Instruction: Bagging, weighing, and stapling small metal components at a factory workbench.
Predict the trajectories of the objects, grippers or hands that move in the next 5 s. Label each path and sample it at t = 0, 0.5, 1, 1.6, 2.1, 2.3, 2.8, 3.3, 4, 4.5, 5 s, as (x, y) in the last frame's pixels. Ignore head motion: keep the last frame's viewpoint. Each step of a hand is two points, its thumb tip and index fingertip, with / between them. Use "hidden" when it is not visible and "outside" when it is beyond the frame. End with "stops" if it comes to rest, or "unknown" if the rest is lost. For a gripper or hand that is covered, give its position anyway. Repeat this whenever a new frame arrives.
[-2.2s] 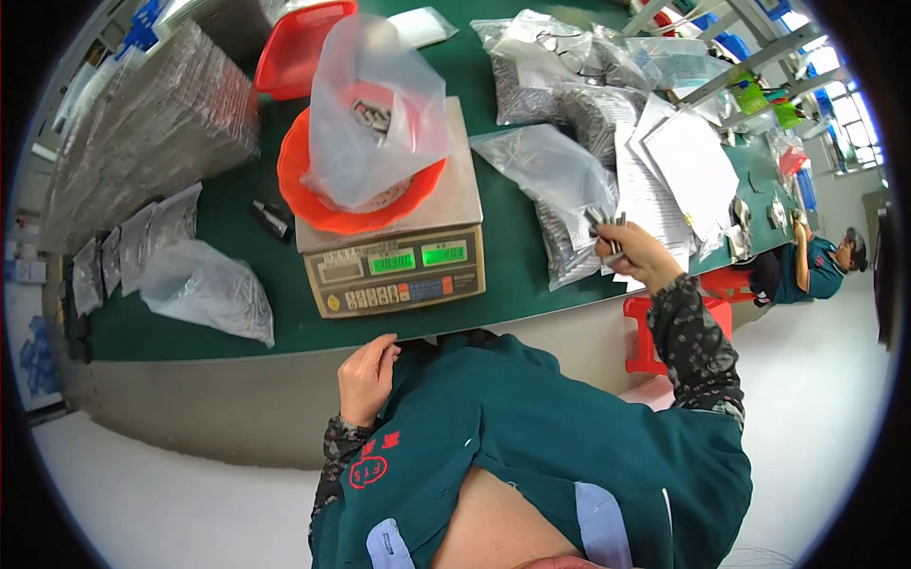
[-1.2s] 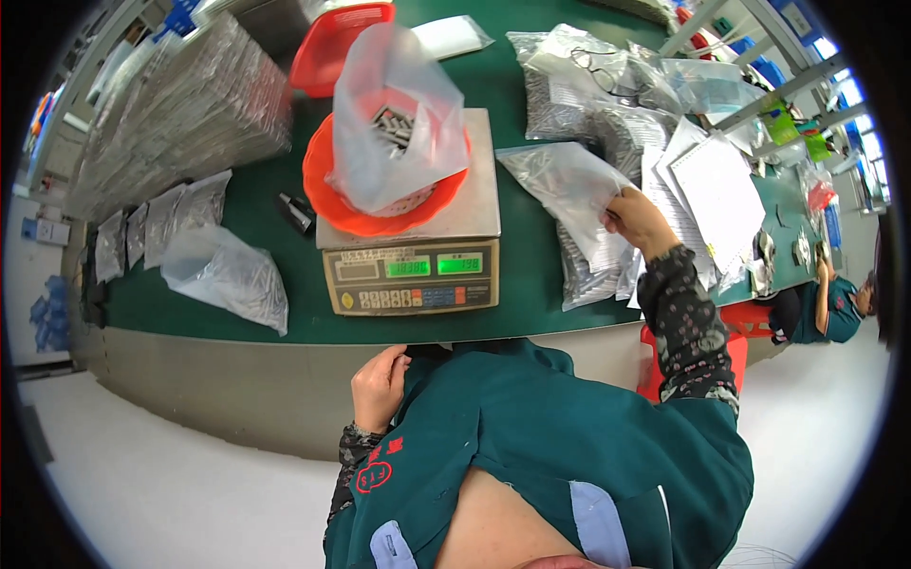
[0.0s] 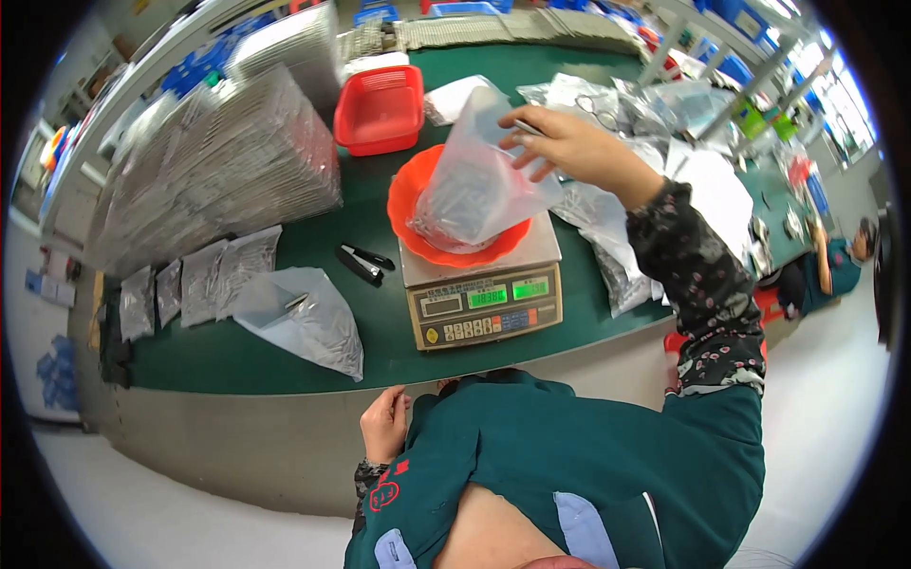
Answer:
clear plastic bag of metal pins: (477, 182) (477, 182) (477, 182) (479, 180) (440, 143) (378, 97) (265, 343) (283, 365) (286, 370) (292, 367) (303, 365)
few metal pins: (524, 129) (661, 220) (662, 239) hidden hidden hidden hidden hidden hidden hidden hidden
left hand: (401, 397)/(402, 389) (387, 391)/(389, 384) (367, 380)/(369, 367) (431, 169)/(469, 139) (357, 135)/(338, 132) (253, 124)/(222, 122) (199, 356)/(187, 357) (235, 386)/(230, 390) (232, 391)/(226, 394) (238, 391)/(226, 382) (251, 375)/(258, 372)
right hand: (515, 134)/(495, 120) (654, 223)/(647, 221) (658, 232)/(657, 229) (548, 198)/(505, 158) (509, 122)/(539, 105) (468, 76)/(520, 50) (306, 342)/(323, 331) (314, 368)/(295, 359) (327, 366)/(309, 353) (310, 363)/(302, 354) (319, 346)/(314, 345)

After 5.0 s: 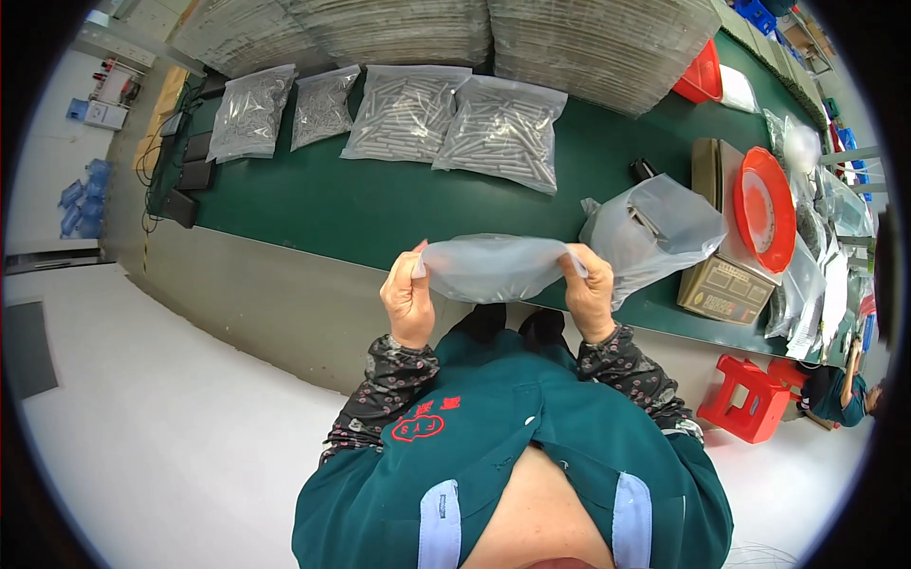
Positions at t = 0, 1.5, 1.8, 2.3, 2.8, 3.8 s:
left hand: (423, 261)/(430, 258) (431, 230)/(437, 244) (425, 241)/(419, 252) (422, 238)/(433, 235) (425, 252)/(422, 231) (416, 243)/(427, 241)
right hand: (556, 258)/(549, 253) (556, 238)/(550, 248) (559, 235)/(562, 222) (564, 239)/(554, 227) (569, 255)/(561, 229) (572, 251)/(556, 239)

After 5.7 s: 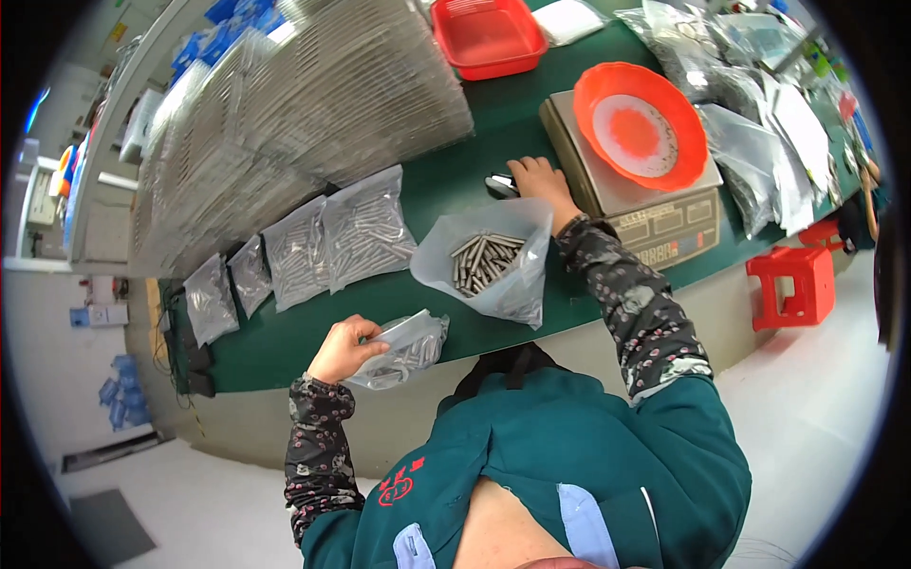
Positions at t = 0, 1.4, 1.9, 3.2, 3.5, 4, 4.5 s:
clear plastic bag of metal pins: (400, 351) (405, 351) (393, 355) (379, 354) (377, 353) (398, 346) (390, 341)
black stapler: (505, 186) (430, 259) (409, 272) (343, 312) (339, 311) (433, 181) (421, 200)
left hand: (384, 351)/(376, 339) (409, 336)/(407, 322) (384, 343)/(382, 335) (345, 364)/(342, 358) (345, 366)/(341, 357) (434, 377)/(391, 329) (425, 368)/(393, 331)
right hand: (514, 191)/(514, 166) (386, 276)/(412, 264) (366, 288)/(396, 274) (310, 331)/(336, 315) (307, 332)/(330, 322) (405, 198)/(437, 181) (421, 224)/(414, 200)

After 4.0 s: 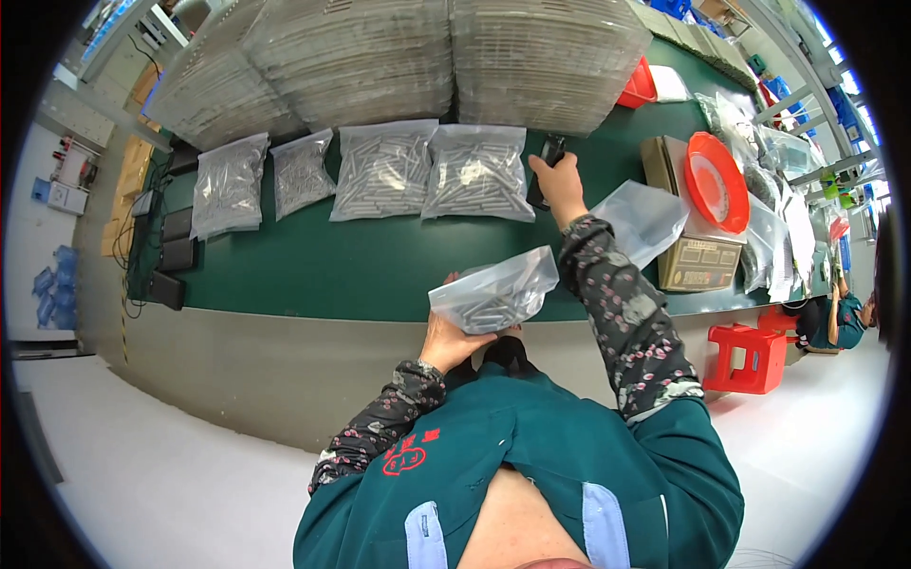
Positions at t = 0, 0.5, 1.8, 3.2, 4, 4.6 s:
clear plastic bag of metal pins: (495, 293) (490, 285) (409, 285) (409, 249) (403, 258) (365, 250)
black stapler: (549, 159) (548, 168) (554, 178) stops
left hand: (492, 341)/(460, 281) (488, 329)/(464, 282) (402, 310)/(370, 274) (410, 270)/(396, 229) (412, 312)/(403, 271) (352, 286)/(345, 250)
right hand: (531, 160)/(555, 161) (548, 187)/(553, 164) (435, 283)/(456, 273) (424, 326)/(407, 277) (434, 311)/(451, 261) (452, 303)/(460, 263)

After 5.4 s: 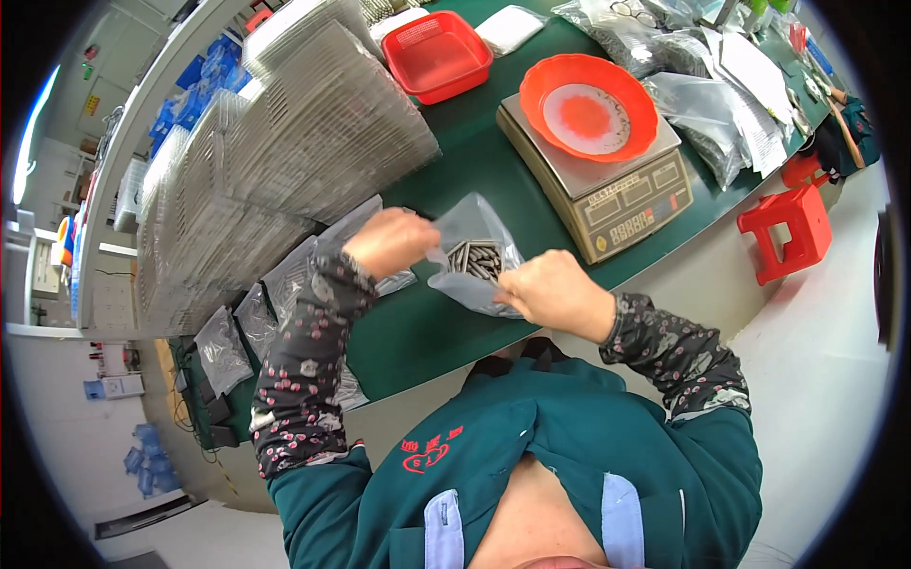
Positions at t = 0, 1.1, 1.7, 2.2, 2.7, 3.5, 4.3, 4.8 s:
clear plastic bag of metal pins: (475, 259) (605, 65) (589, 64) (589, 64) (593, 64) (574, 70) stops
handful of metal pins: hidden hidden hidden hidden hidden hidden (566, 32) (716, 43)
left hand: (423, 250)/(427, 247) (535, 59)/(522, 59) (505, 83)/(514, 38) (455, 283)/(446, 257) (455, 293)/(447, 272) (472, 307)/(467, 298) (483, 294)/(483, 287) (524, 274)/(523, 264)
right hand: (504, 304)/(523, 294) (643, 51)/(649, 55) (682, 34)/(674, 16) (712, 34)/(712, 32) (598, 18)/(588, 16) (561, 97)/(555, 91) (574, 35)/(561, 19) (714, 54)/(708, 54)

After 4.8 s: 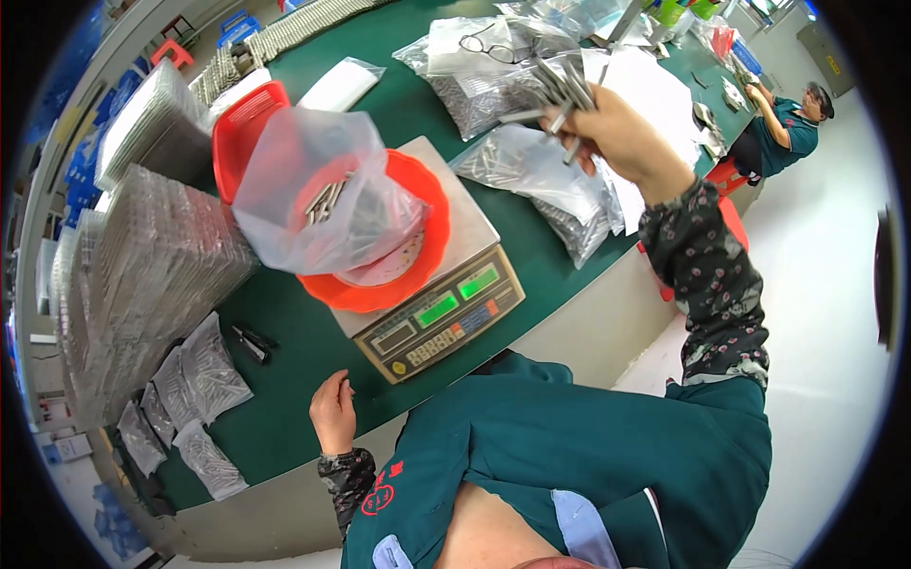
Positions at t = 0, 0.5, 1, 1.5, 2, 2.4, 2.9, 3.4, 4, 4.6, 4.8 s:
handful of metal pins: (564, 100) (588, 193) (542, 160) hidden hidden hidden hidden hidden hidden hidden hidden
few metal pins: hidden hidden hidden hidden hidden hidden hidden hidden (343, 122) (607, 192) (577, 188)
left hand: (344, 385)/(342, 375) (375, 378)/(375, 368) (389, 399)/(387, 391) (391, 404)/(388, 394) (381, 412)/(377, 403) (372, 426)/(368, 418) (371, 420)/(366, 413) unknown
right hand: (556, 119)/(549, 118) (580, 201)/(578, 199) (535, 159)/(533, 152) (540, 159)/(534, 158) (589, 144)/(589, 141) (582, 165)/(573, 152) (342, 162)/(324, 154) (369, 196)/(370, 184) (335, 107)/(328, 99) (604, 192)/(604, 185) (576, 176)/(569, 167)

